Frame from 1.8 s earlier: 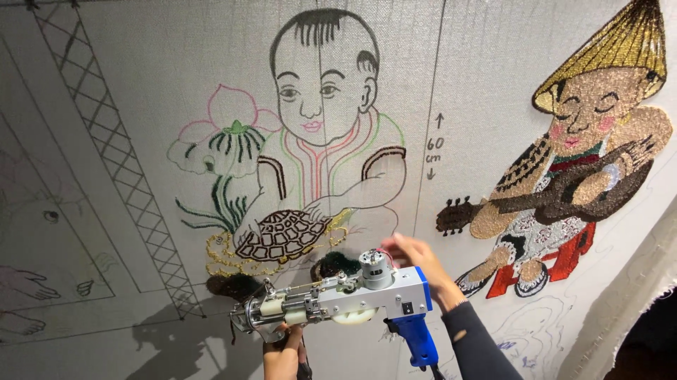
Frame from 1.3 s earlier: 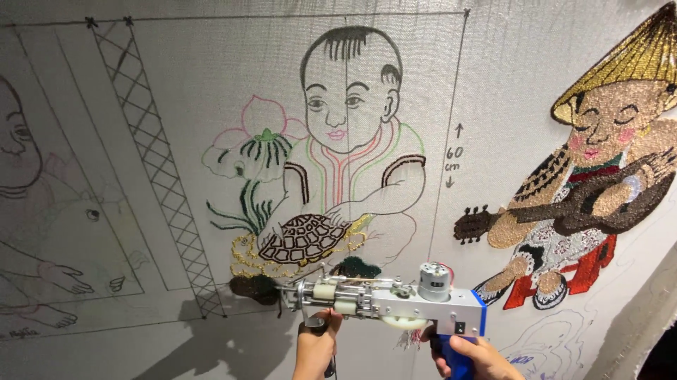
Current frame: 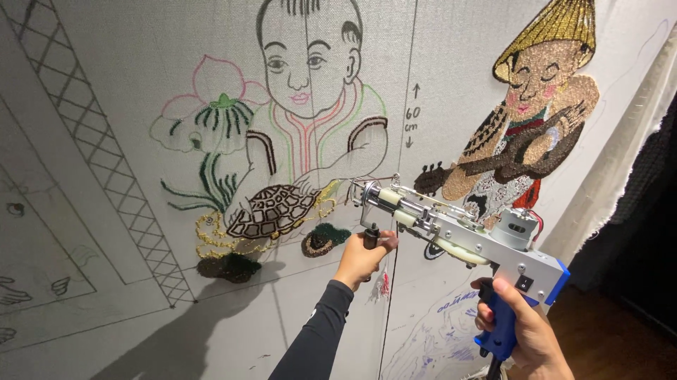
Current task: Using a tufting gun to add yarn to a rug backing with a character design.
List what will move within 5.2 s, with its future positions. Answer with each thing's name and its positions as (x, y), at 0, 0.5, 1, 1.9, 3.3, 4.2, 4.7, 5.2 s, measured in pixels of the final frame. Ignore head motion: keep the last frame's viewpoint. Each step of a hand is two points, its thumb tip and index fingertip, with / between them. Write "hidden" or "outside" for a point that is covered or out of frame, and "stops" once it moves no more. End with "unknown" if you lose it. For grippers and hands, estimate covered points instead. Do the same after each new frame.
silver and blue tufting gun: (471, 241) (477, 235) (469, 222) (464, 217) (431, 214) (441, 216) (442, 213) (445, 211)
left hand: (394, 243)/(393, 242) (402, 229)/(398, 234) (402, 221)/(398, 223) (399, 224)/(394, 228) (381, 198)/(374, 208) (383, 196)/(380, 197) (383, 192)/(378, 192) (381, 190)/(378, 193)
right hand: (498, 283)/(477, 288) (498, 280)/(479, 283) (486, 263)/(474, 270) (481, 255)/(481, 261) (425, 252)/(428, 260) (432, 253)/(429, 263) (434, 250)/(429, 262) (436, 249)/(426, 257)

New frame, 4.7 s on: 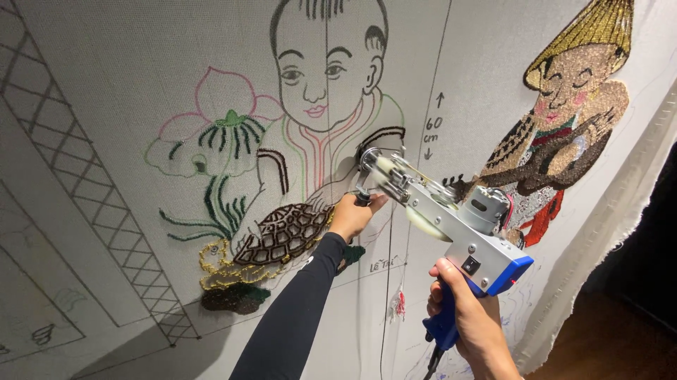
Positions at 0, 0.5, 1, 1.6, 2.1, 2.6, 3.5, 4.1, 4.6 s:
silver and blue tufting gun: (446, 223) (450, 220) (450, 219) (450, 218) (450, 215) (451, 214) (455, 208) (458, 209) (462, 208)
left hand: (385, 199)/(379, 200) (382, 198)/(379, 200) (385, 197)/(377, 205) (378, 199)/(366, 206) (379, 195)/(366, 210) (378, 192)/(363, 210) (379, 187)/(363, 202) (375, 187)/(363, 195) (375, 184)/(356, 181)
right hand: (442, 262)/(436, 274) (444, 262)/(432, 269) (445, 262)/(431, 269) (452, 260)/(428, 266) (453, 257)/(431, 268) (455, 256)/(429, 265) (460, 250)/(429, 260) (461, 248)/(430, 259) (468, 243)/(438, 257)

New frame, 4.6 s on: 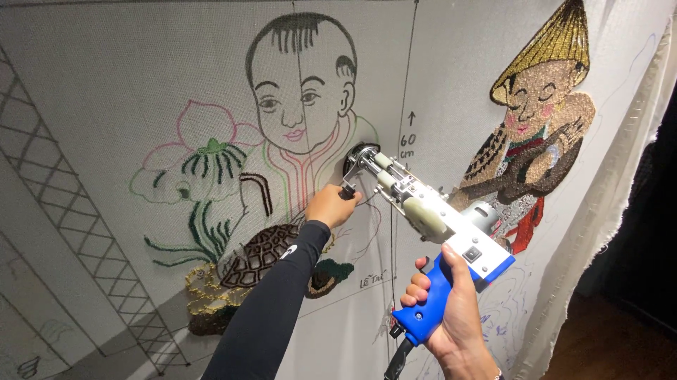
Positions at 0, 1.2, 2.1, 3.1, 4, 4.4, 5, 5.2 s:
silver and blue tufting gun: (443, 213) (477, 223) (482, 233) (332, 311) (293, 341) outside outside outside
left hand: (360, 195)/(342, 194) (400, 218)/(398, 201) (406, 232)/(399, 254) (278, 341)/(285, 354) outside outside outside outside
right hand: (449, 247)/(423, 263) (489, 290)/(461, 275) (538, 259)/(479, 277) (415, 311)/(371, 302) (345, 367)/(346, 354) outside outside outside

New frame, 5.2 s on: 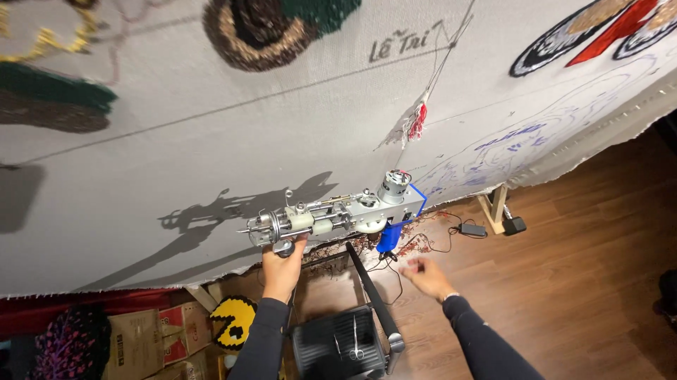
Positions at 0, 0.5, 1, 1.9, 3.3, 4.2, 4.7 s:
silver and blue tufting gun: (360, 213) (363, 237) (354, 257) (351, 258) (409, 352) (454, 279) (422, 276)
left hand: (304, 234)/(303, 238) (310, 251)/(308, 250) (304, 275)/(302, 278) (306, 287)/(310, 295) outside (410, 274)/(407, 278) (387, 254)/(394, 253)
right hand: (401, 270)/(409, 264) (367, 324)/(385, 313) (379, 326)/(382, 307) (369, 294)/(383, 292) (505, 345)/(490, 318) (485, 309)/(480, 289) (473, 318)/(451, 300)

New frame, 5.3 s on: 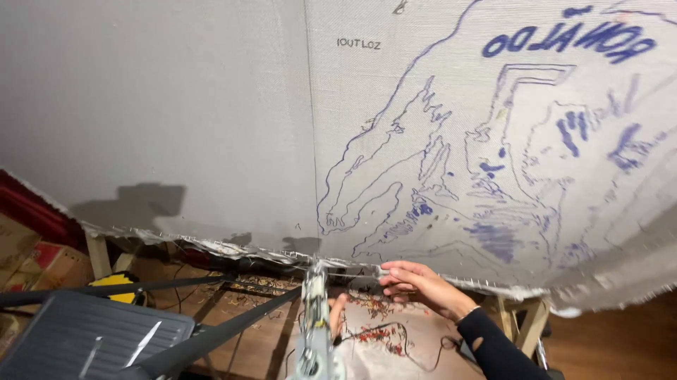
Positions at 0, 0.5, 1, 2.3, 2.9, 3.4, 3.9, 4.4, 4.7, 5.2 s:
silver and blue tufting gun: (316, 343) (307, 342) (302, 342) (308, 325) (246, 341) outside outside outside outside outside
brown yarn ball: hidden (327, 243) (339, 259) (365, 285) (562, 314) outside outside outside outside hidden
right hand: (395, 272)/(383, 271) (352, 261)/(356, 261) (342, 269)/(341, 252) (371, 295)/(363, 262) (566, 300)/(562, 293) outside outside outside outside unknown

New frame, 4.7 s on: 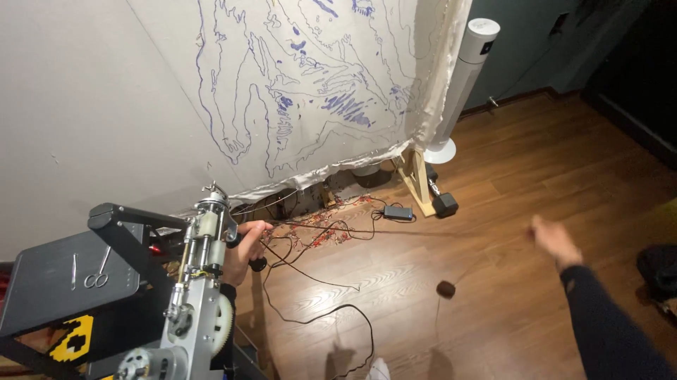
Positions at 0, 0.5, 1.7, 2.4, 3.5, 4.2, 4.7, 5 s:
silver and blue tufting gun: (197, 311) (202, 336) (231, 345) (234, 340) (257, 351) (278, 364) (268, 371) (278, 368)
brown yarn ball: (446, 289) (440, 282) (512, 221) stops
left hand: (260, 227)/(270, 229) (267, 257)/(275, 257) (281, 265)/(288, 267) (276, 262)/(282, 269) (284, 262)/(289, 271) (274, 276)/(280, 285) (261, 283)/(265, 290) (271, 283)/(274, 287)
right hand: (534, 218)/(525, 232) outside (298, 291)/(292, 252) (447, 192)/(443, 194) (318, 254)/(320, 231) (340, 252)/(338, 233) (324, 251)/(322, 259) (281, 297)/(274, 296)

